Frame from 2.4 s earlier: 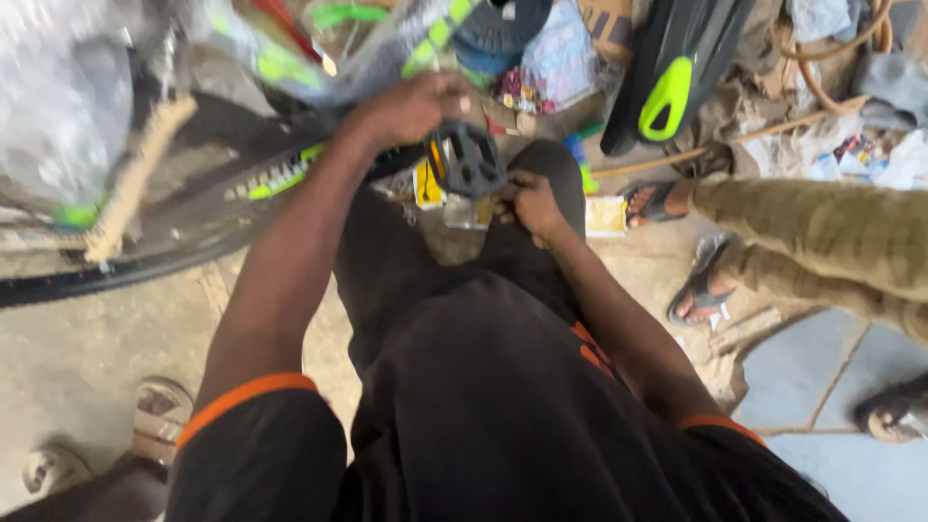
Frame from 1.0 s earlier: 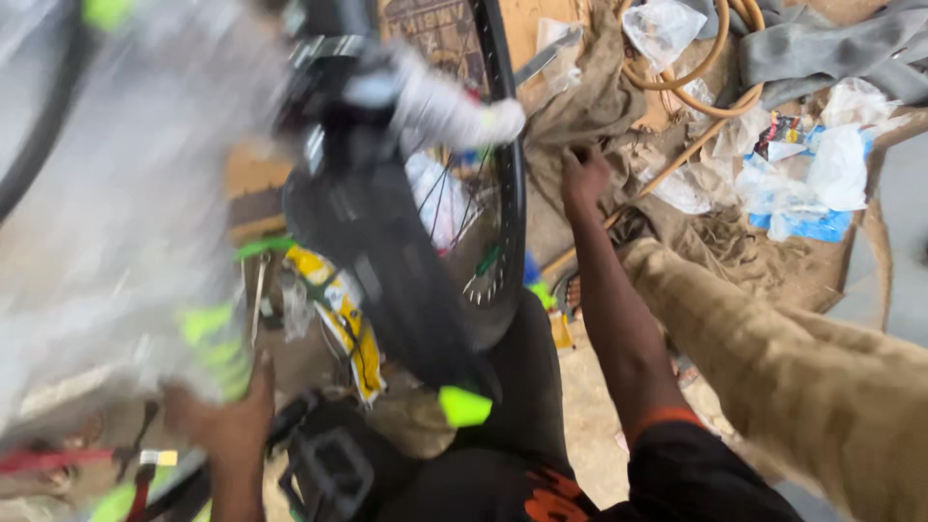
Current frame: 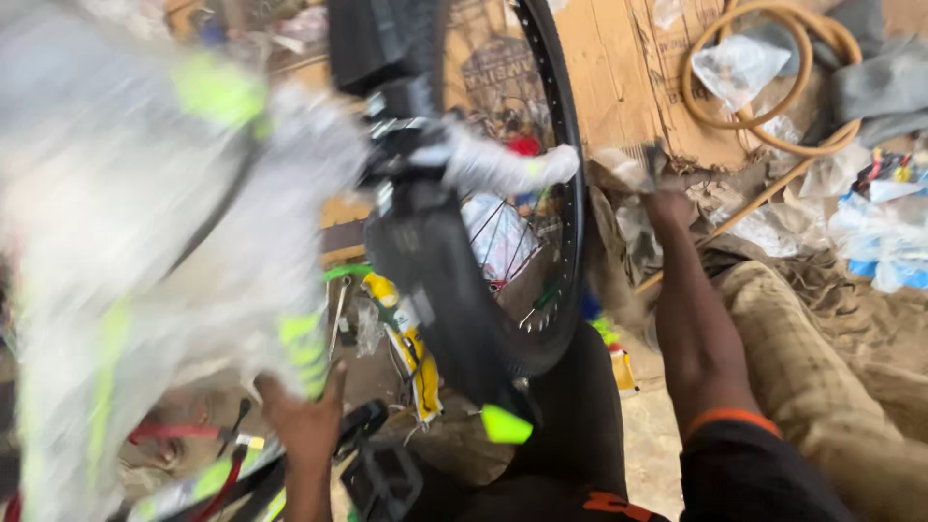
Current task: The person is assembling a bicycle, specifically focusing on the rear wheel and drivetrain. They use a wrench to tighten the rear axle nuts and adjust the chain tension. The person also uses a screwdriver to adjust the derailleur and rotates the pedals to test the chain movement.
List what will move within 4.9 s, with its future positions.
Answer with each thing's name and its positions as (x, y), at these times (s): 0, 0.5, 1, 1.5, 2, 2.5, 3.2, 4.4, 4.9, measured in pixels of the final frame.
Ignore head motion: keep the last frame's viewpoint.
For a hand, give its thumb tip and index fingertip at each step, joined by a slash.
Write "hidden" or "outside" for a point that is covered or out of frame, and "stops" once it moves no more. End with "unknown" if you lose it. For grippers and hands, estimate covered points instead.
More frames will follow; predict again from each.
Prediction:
black bicycle pedal: (383, 479) (379, 435) outside outside outside outside outside outside (471, 418)
large flat steel wrench: (654, 162) (712, 322) (435, 477) (417, 464) (358, 512) (358, 504) (350, 517) outside (472, 441)
left hand: (342, 364)/(276, 360) (363, 447)/(364, 418) (373, 521)/(369, 494) outside/(367, 515) outside outside outside (351, 521)/(355, 498) (455, 406)/(460, 394)
right hand: (636, 193)/(649, 198) (709, 333)/(707, 327) (440, 500)/(392, 473) (418, 485)/(381, 464) (391, 510)/(351, 510) (409, 488)/(384, 475) (445, 516)/(376, 497) outside (487, 444)/(469, 427)

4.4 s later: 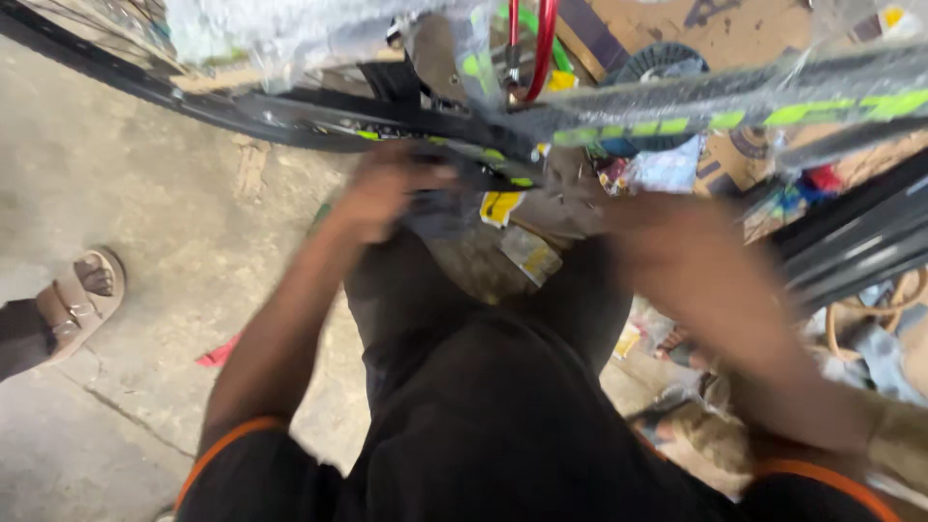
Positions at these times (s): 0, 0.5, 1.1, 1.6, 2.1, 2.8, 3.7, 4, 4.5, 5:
black bicycle pedal: (435, 196) (571, 228) (466, 186) (482, 178) (487, 181) (490, 181) (474, 170) (399, 165) (361, 157) (368, 152)
large flat steel wrench: (558, 191) (657, 234) (577, 191) (577, 188) (577, 184) (581, 150) (484, 160) (464, 162) (436, 156) hidden
left hand: (439, 187)/(446, 178) (560, 210)/(560, 208) (461, 173)/(477, 158) (478, 162)/(489, 151) (481, 162)/(492, 152) (485, 162)/(494, 151) (484, 166)/(481, 150) (408, 164)/(400, 141) (359, 133)/(356, 135) (366, 133)/(363, 137)
right hand: (621, 273)/(599, 249) (679, 245)/(663, 225) (616, 235)/(613, 216) (460, 215)/(463, 204) (583, 209)/(591, 176) (593, 167)/(604, 154) (451, 173)/(480, 175) (466, 189)/(477, 187) (469, 192)/(480, 181) (401, 190)/(407, 179)

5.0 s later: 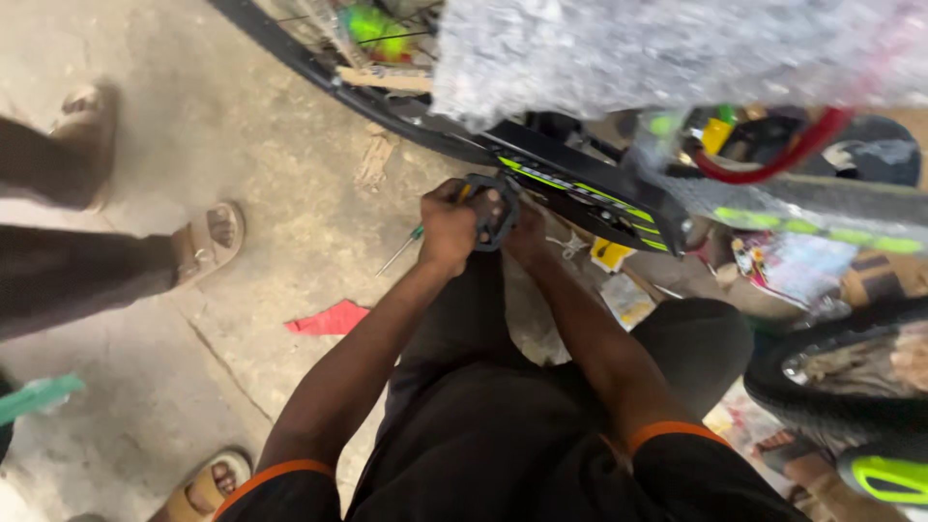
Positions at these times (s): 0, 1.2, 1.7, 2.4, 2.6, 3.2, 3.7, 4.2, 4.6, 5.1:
black bicycle pedal: (487, 212) (480, 215) (476, 208) (668, 317) (540, 258) (512, 224) (513, 223) (523, 226) (527, 235) (522, 245)
large flat steel wrench: hidden (537, 217) (529, 227) (742, 380) (730, 364) (618, 234) (608, 248) (578, 245) (566, 236) (560, 249)
left hand: (491, 192)/(486, 194) (488, 196)/(481, 198) (485, 195)/(478, 194) (669, 319)/(658, 291) (549, 255)/(560, 237) (516, 219)/(513, 202) (519, 214)/(510, 199) (530, 213)/(519, 200) (542, 222)/(531, 217) (509, 226)/(502, 226)
right hand: (488, 226)/(496, 216) (525, 233)/(539, 225) (532, 245)/(543, 241) (731, 414)/(720, 408) (719, 395)/(719, 393) (648, 281)/(651, 256) (654, 325)/(665, 305) (578, 287)/(586, 283) (565, 280)/(578, 274) (561, 282)/(562, 271)

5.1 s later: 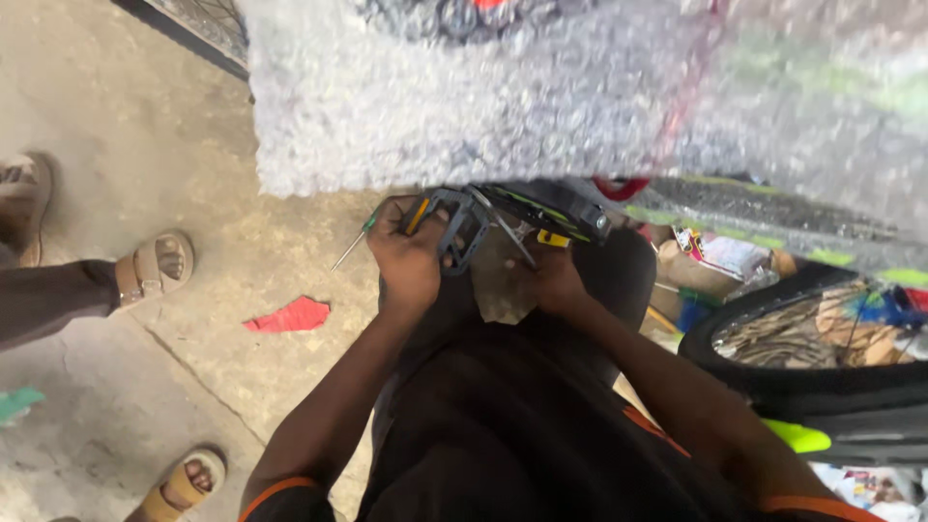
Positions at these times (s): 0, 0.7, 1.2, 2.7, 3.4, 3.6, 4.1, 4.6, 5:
black bicycle pedal: (452, 228) (454, 262) (452, 266) (449, 199) (455, 243) (401, 238) (394, 216) (490, 273) (485, 249)
large flat steel wrench: (510, 236) (499, 238) (529, 245) (531, 238) (505, 207) (512, 242) (499, 296) stops
left hand: (440, 209)/(434, 210) (441, 222)/(436, 213) (452, 216)/(450, 210) (457, 200)/(452, 201) (462, 218)/(450, 212) (419, 206)/(408, 200) (418, 193)/(404, 185) (492, 276)/(482, 248) (304, 121)/(304, 112)
right hand: (510, 267)/(512, 258) (497, 271)/(502, 261) (559, 285)/(564, 275) (522, 260)/(530, 251) (498, 244)/(511, 241) (522, 278)/(539, 276) (504, 284)/(508, 273) (535, 253)/(542, 250) (636, 284)/(641, 284)

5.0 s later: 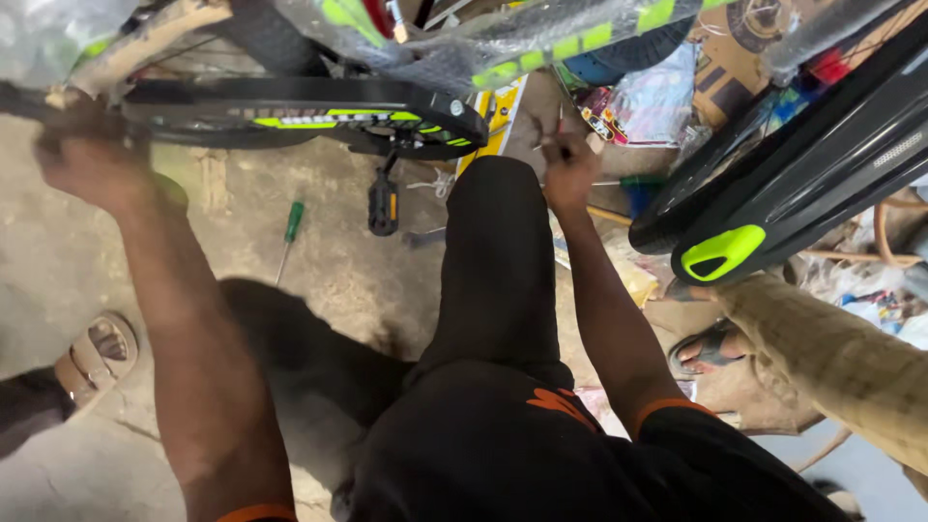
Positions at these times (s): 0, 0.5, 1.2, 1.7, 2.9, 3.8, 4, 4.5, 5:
large flat steel wrench: (428, 238) (428, 238) (428, 238) (428, 238) (428, 238) (428, 238) (416, 183) (421, 174) outside
metal pliers: hidden hidden hidden hidden (219, 131) (328, 210) stops
left hand: (81, 111)/(79, 103) (45, 91)/(79, 58) (106, 101)/(131, 78) (65, 51)/(114, 22) (118, 25)/(169, 29) (77, 30)/outside (48, 23)/outside (63, 15)/outside (42, 10)/(107, 21)
right hand: (543, 145)/(548, 143) (484, 116)/(483, 103) (439, 121)/(440, 100) (559, 165)/(558, 160) (226, 134)/(231, 117) (512, 203)/(500, 175) (491, 186)/(481, 166) (515, 183)/(514, 175) (232, 17)/outside

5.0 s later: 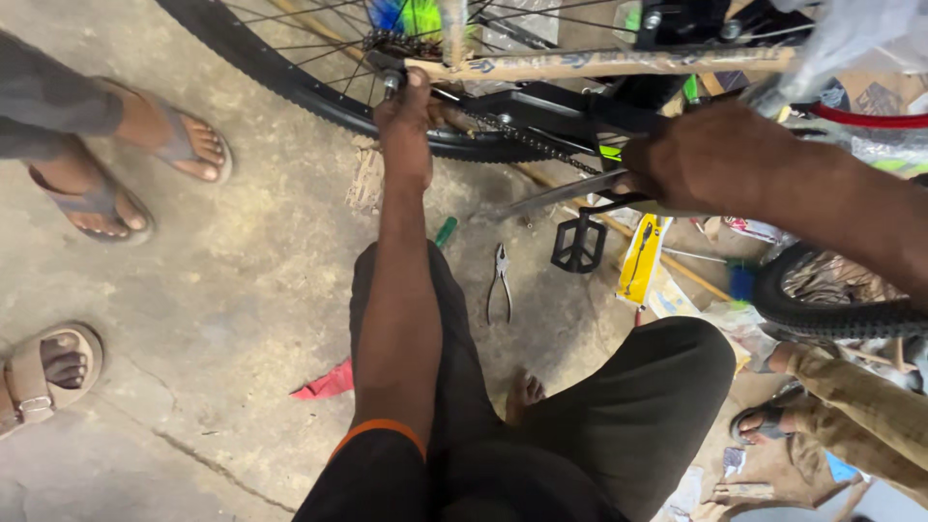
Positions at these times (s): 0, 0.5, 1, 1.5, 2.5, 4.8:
large flat steel wrench: (566, 193) (504, 116) (525, 173) (540, 185) (553, 167) (621, 263)
left hand: (416, 80)/(436, 97) (434, 77)/(443, 97) (438, 84)/(447, 101) (434, 84)/(441, 103) (421, 79)/(426, 112) unknown
right hand: (643, 180)/(659, 162) (642, 140)/(630, 127) (652, 180)/(630, 171) (660, 183)/(649, 173) (644, 184)/(653, 167) (582, 290)/(588, 283)

